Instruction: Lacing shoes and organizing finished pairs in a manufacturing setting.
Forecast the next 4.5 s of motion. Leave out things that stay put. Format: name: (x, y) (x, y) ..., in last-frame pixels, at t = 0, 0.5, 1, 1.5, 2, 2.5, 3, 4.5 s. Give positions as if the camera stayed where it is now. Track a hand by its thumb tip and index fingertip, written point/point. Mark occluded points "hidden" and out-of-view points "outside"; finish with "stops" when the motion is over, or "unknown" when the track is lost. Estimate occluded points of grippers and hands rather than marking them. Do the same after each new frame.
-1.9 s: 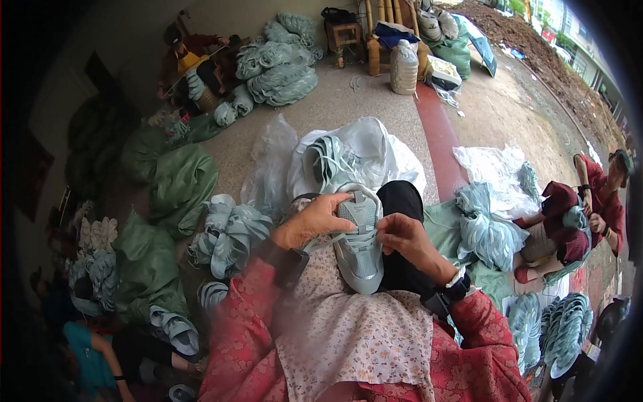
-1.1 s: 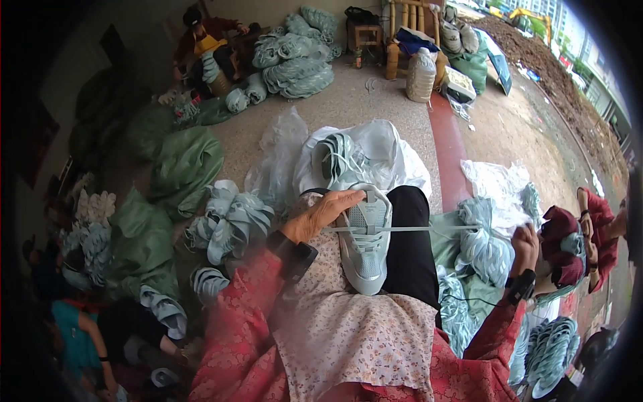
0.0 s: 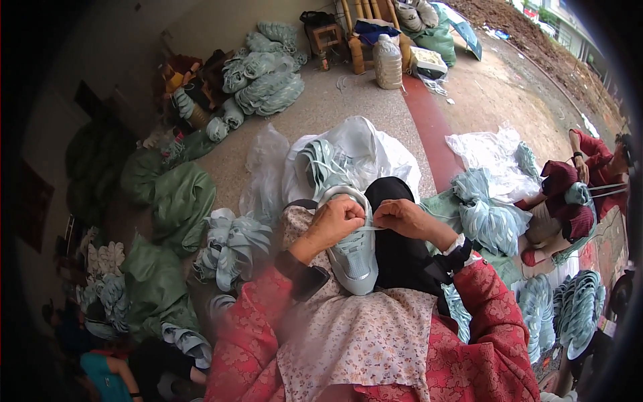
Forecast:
pale blue flat shoelace: (364, 229) (366, 228) (371, 227) (317, 206) (347, 234) (353, 235) (353, 234) (327, 233)
left hand: (361, 221)/(360, 219) (362, 223)/(360, 215) (362, 224)/(359, 217) (187, 164)/(185, 165) (314, 233)/(313, 223) (350, 215)/(345, 205) (353, 213)/(335, 212) (187, 255)/(193, 249)
right hand: (380, 224)/(377, 223) (379, 221)/(372, 212) (376, 222)/(364, 203) (376, 217)/(361, 203) (377, 225)/(371, 219) (375, 233)/(371, 227) (379, 224)/(377, 218) (421, 189)/(412, 186)

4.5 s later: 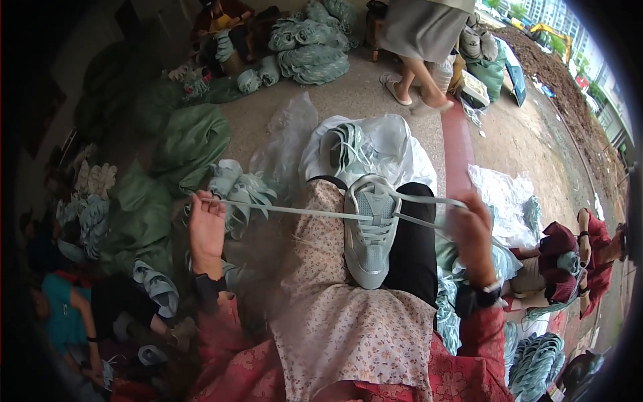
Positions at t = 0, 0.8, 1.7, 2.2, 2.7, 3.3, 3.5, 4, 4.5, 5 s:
pale blue flat shoelace: (363, 218) (368, 225) (365, 223) (363, 226) (375, 224) (386, 214) (393, 210) (395, 209) (387, 213) (385, 210)
left hand: (195, 194)/(204, 190) (337, 209)/(340, 211) (358, 222)/(356, 224) (354, 223)/(360, 207) (359, 226)/(359, 217) (363, 225)/(360, 224) (369, 226)/(369, 222) (403, 246)/(419, 234) (327, 179)/(339, 185) (271, 178)/(280, 180)
right hand: (462, 208)/(454, 202) (408, 228)/(406, 228) (366, 225)/(365, 227) (375, 217)/(371, 213) (408, 184)/(406, 177) (479, 156)/(478, 159) (510, 177)/(509, 177) (496, 201)/(493, 189) (518, 206)/(514, 196) (518, 204)/(513, 197)

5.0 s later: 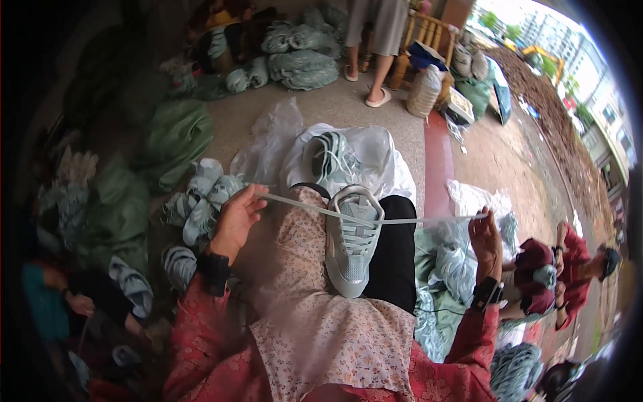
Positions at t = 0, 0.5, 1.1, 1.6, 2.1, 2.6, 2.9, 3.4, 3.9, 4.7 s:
pale blue flat shoelace: (363, 221) (381, 226) (391, 229) (395, 258) (432, 237) (350, 218) (363, 221) (360, 225) (365, 231) (373, 232)
left hand: (251, 186)/(259, 188) (242, 199)/(245, 201) (282, 208)/(275, 211) (360, 233)/(348, 222) (287, 131)/(284, 175) (270, 199)/(270, 191) (356, 222)/(354, 213) (341, 200)/(334, 195) (367, 222)/(368, 218) (367, 220)/(366, 216)
right hand: (492, 216)/(488, 209) (526, 217)/(518, 207) (519, 220)/(514, 210) (510, 322)/(509, 317) (525, 251)/(516, 251) (434, 196)/(431, 198) (389, 217)/(387, 216) (385, 229)/(381, 229) (382, 227)/(377, 210) (377, 228)/(372, 217)

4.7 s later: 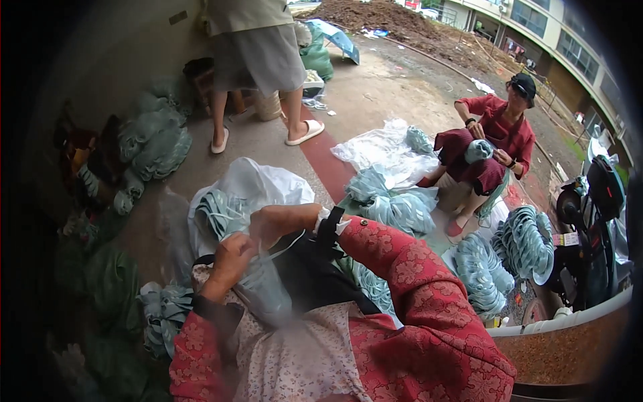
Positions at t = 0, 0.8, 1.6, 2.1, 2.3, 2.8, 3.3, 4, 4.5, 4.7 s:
pale blue flat shoelace: (266, 256) (248, 266) (250, 262) (257, 260) (259, 258) (262, 262) (261, 260) (261, 261) (266, 255) (257, 257)
left hand: (255, 250)/(252, 248) (162, 261)/(161, 264) (237, 288)/(229, 277) (249, 251)/(248, 246) (256, 249)/(257, 244) (259, 251)/(258, 246) (254, 251)/(248, 253) (257, 250)/(255, 248) (262, 246)/(257, 248) (253, 246)/(244, 251)
right hand: (268, 250)/(257, 246) (269, 243)/(262, 240) (279, 235)/(277, 232) (279, 249)/(272, 241) (277, 248)/(270, 244) (274, 252)/(274, 245) (272, 246)/(276, 243) (271, 248)/(272, 244) (273, 245)/(279, 242) (274, 244)/(282, 243)

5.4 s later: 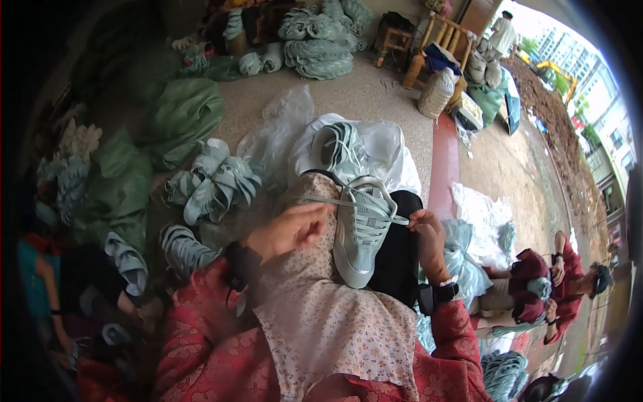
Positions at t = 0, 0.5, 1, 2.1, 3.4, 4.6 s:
pale blue flat shoelace: (369, 214) (360, 206) (354, 215) (361, 220) (369, 216) (370, 212)
left hand: (321, 208)/(334, 214) (255, 160)/(269, 159) (253, 171)/(267, 175) (347, 211)/(343, 221) (341, 212)/(336, 215) (358, 204)/(353, 206)
right hand: (420, 226)/(416, 217) (416, 224)/(410, 216) (421, 212)/(416, 207) (364, 211)/(360, 205) (416, 190)/(418, 186) (398, 212)/(395, 209)

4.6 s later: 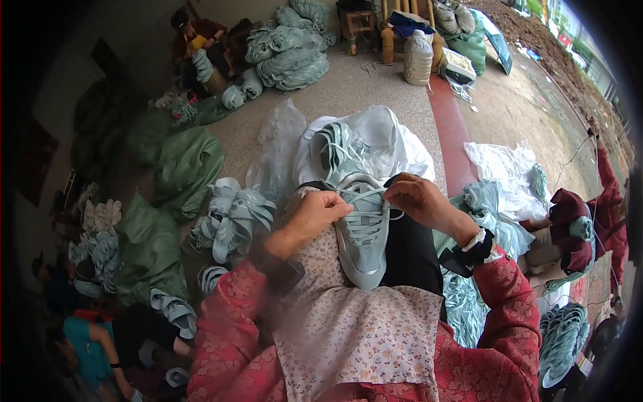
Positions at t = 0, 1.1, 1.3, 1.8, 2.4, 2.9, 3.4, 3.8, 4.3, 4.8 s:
left hand: (350, 205)/(348, 208) (347, 206)/(350, 198) (348, 206)/(352, 198) (346, 202)/(349, 194) (347, 203)/(350, 198) (370, 206)/(376, 194) (371, 192)/(374, 184) (379, 172)/(381, 182) (384, 174)/(384, 186) (345, 179)/(337, 178)
right hand: (394, 200)/(390, 199) (383, 205)/(384, 211) (383, 195)/(382, 199) (361, 207)/(363, 205) (412, 172)/(421, 174) (394, 226)/(389, 216) (376, 212)/(374, 207) (380, 205)/(382, 201) (385, 226)/(376, 205) (390, 190)/(389, 191)

